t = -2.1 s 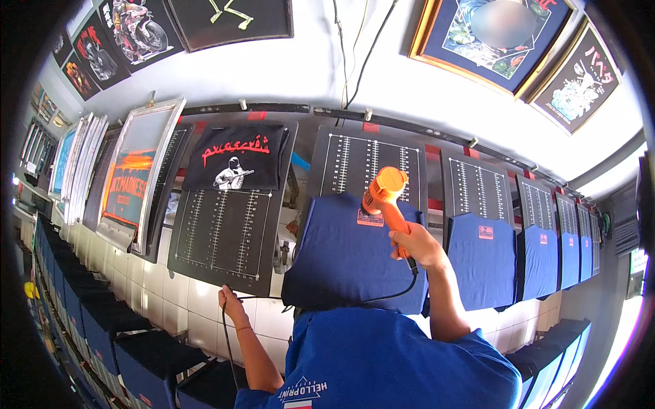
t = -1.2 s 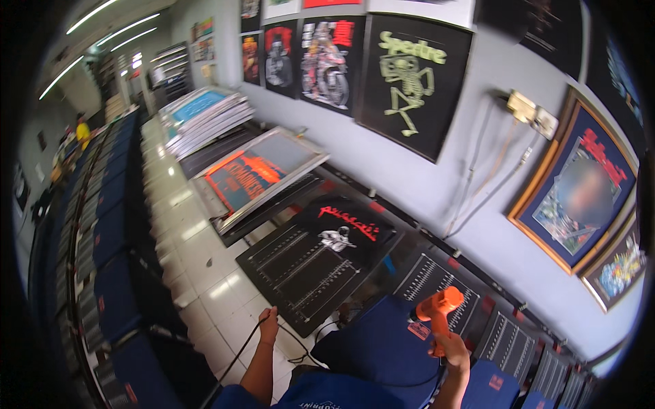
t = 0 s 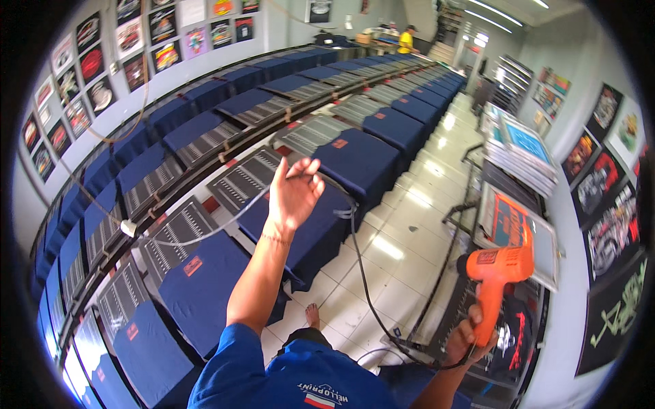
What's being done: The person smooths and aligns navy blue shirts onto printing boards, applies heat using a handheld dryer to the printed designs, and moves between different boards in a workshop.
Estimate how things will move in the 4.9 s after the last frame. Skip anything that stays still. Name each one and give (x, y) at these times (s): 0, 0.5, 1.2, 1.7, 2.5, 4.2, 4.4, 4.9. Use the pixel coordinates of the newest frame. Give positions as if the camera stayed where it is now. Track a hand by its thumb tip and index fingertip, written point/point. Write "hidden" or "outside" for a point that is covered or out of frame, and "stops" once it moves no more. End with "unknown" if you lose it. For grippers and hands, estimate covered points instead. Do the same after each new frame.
orange heat gun: (495, 274) (356, 93) (233, 147) (238, 163) hidden hidden hidden hidden
black power cord: (325, 179) (234, 163) (268, 193) (268, 193) hidden hidden hidden hidden
navy printed shirt: (414, 387) (414, 387) (414, 387) (414, 387) outside outside outside outside
left hand: (283, 160)/(307, 162) (201, 153)/(215, 146) (236, 243)/(243, 240) (330, 333)/(333, 332) (396, 370)/(393, 369) (568, 393)/(565, 395) (573, 378)/(572, 377) (460, 368)/(467, 367)
right hand: (497, 331)/(483, 294) (347, 133)/(359, 111) (256, 147)/(250, 142) (261, 162)/(253, 155) (387, 344)/(380, 361) unknown

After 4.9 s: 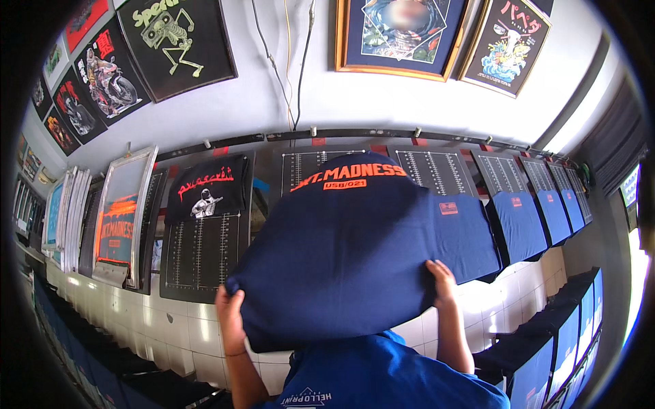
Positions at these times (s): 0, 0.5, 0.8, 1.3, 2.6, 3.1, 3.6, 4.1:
navy printed shirt: (466, 235) (466, 235) (466, 235) (452, 242) (378, 202) (344, 220) (334, 249) (338, 250)
left hand: (240, 292)/(236, 281) (269, 335)/(265, 332) (326, 301)/(324, 296) (412, 294)/(402, 298) (284, 137)/(286, 134) (232, 249)/(228, 241) (273, 305)/(271, 306) (269, 312)/(269, 318)
right hand: (431, 260)/(429, 257) (412, 291)/(411, 295) (450, 278)/(451, 279) (421, 313)/(419, 306) (484, 156)/(472, 154) (458, 219)/(449, 212) (404, 281)/(402, 287) (408, 294)/(402, 296)

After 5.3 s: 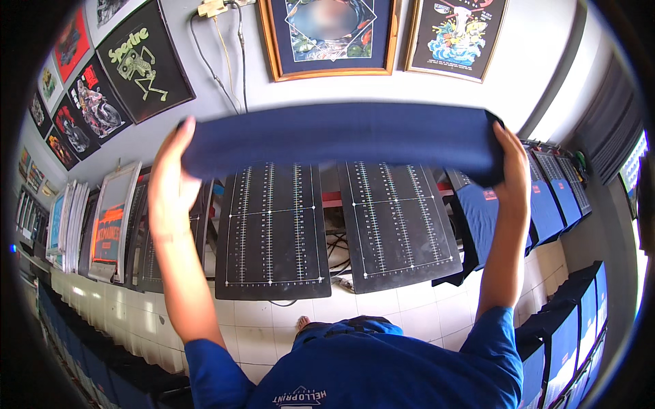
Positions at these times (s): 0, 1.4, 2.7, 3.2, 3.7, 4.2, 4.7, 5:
navy printed shirt: (343, 135) (341, 240) (340, 236) (341, 233) (340, 235) (340, 235) (340, 233) (354, 242)
left hand: (187, 128)/(202, 125) (289, 192)/(281, 189) (283, 186)/(278, 188) (296, 186)/(291, 178) (281, 255)/(275, 255) (271, 264)/(260, 264) (270, 261)/(273, 260) (220, 234)/(226, 228)
right hand: (497, 128)/(488, 123) (382, 185)/(388, 183) (376, 178)/(381, 177) (374, 177)/(379, 168) (403, 248)/(411, 243) (409, 249)/(416, 243) (414, 242)/(410, 246) (470, 212)/(463, 209)

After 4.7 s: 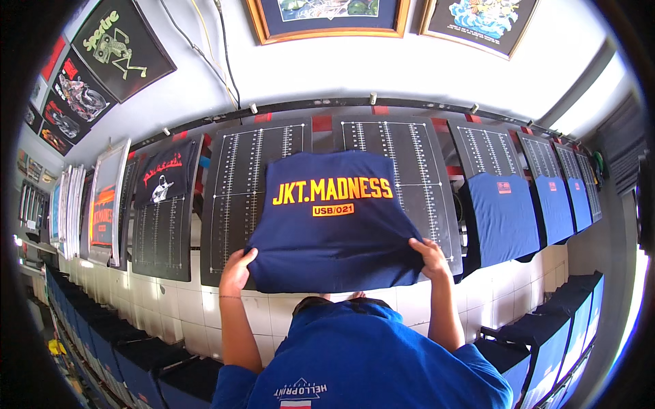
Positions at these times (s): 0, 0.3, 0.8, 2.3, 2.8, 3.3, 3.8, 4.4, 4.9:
navy printed shirt: (334, 223) (336, 259) (336, 156) (345, 219) (342, 210) (347, 208) stops
navy printed shirt: (504, 217) (504, 217) (504, 217) (504, 217) (504, 217) (504, 217) (504, 217) (513, 225) (561, 218)
left hand: (255, 250)/(260, 247) (189, 240)/(195, 232) (190, 168)/(197, 173) (298, 173)/(297, 168) (311, 209)/(300, 187) (310, 235)/(297, 211) (463, 276)/(460, 261) (508, 262)/(506, 263) (556, 258)/(559, 266)
right hand: (415, 241)/(410, 242) (482, 231)/(475, 225) (486, 157)/(482, 152) (389, 173)/(398, 165) (361, 223)/(374, 199) (404, 256)/(426, 244) (471, 295)/(482, 290) (504, 282)/(502, 279) (613, 213)/(609, 208)

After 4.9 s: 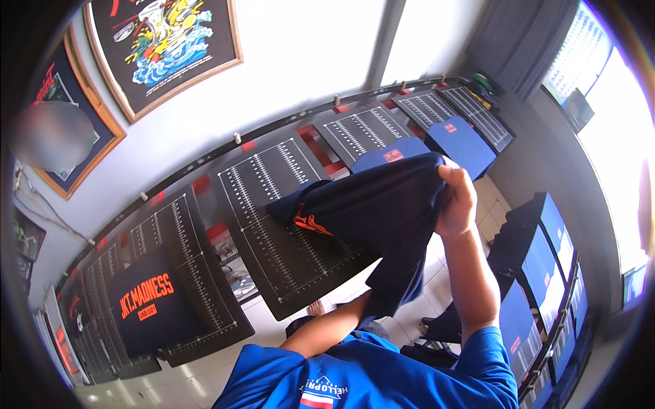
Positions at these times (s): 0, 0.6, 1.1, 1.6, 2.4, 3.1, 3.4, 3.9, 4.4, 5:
navy printed shirt: (379, 210) (390, 166) (438, 173) (270, 139) (260, 265) (258, 260) (260, 257) (261, 258) (248, 244) (242, 237)
left hand: (396, 266)/(413, 270) (430, 252)/(444, 249) (349, 252)/(322, 227) (91, 113)/(97, 109) (213, 368)/(217, 369) (190, 311)/(190, 310) (182, 236)/(178, 240) (197, 233)/(191, 226) (246, 240)/(239, 229) (257, 242)/(240, 229)
right hand: (443, 167)/(422, 166) (450, 77)/(433, 76) (556, 96)/(545, 77) (416, 30)/(405, 32) (380, 264)/(379, 264) (337, 226)/(336, 234) (297, 185)/(303, 181) (298, 180)/(302, 173) stops

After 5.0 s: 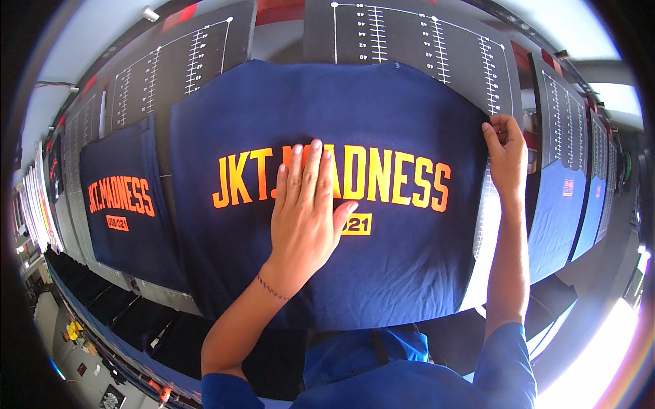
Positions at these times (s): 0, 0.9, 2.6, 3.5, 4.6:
navy printed shirt: (330, 199) (446, 314) (446, 314) hidden hidden
left hand: (352, 201)/(327, 153) (494, 333)/(506, 305) unknown
right hand: (487, 126)/(492, 120) (543, 274)/(541, 272) unknown

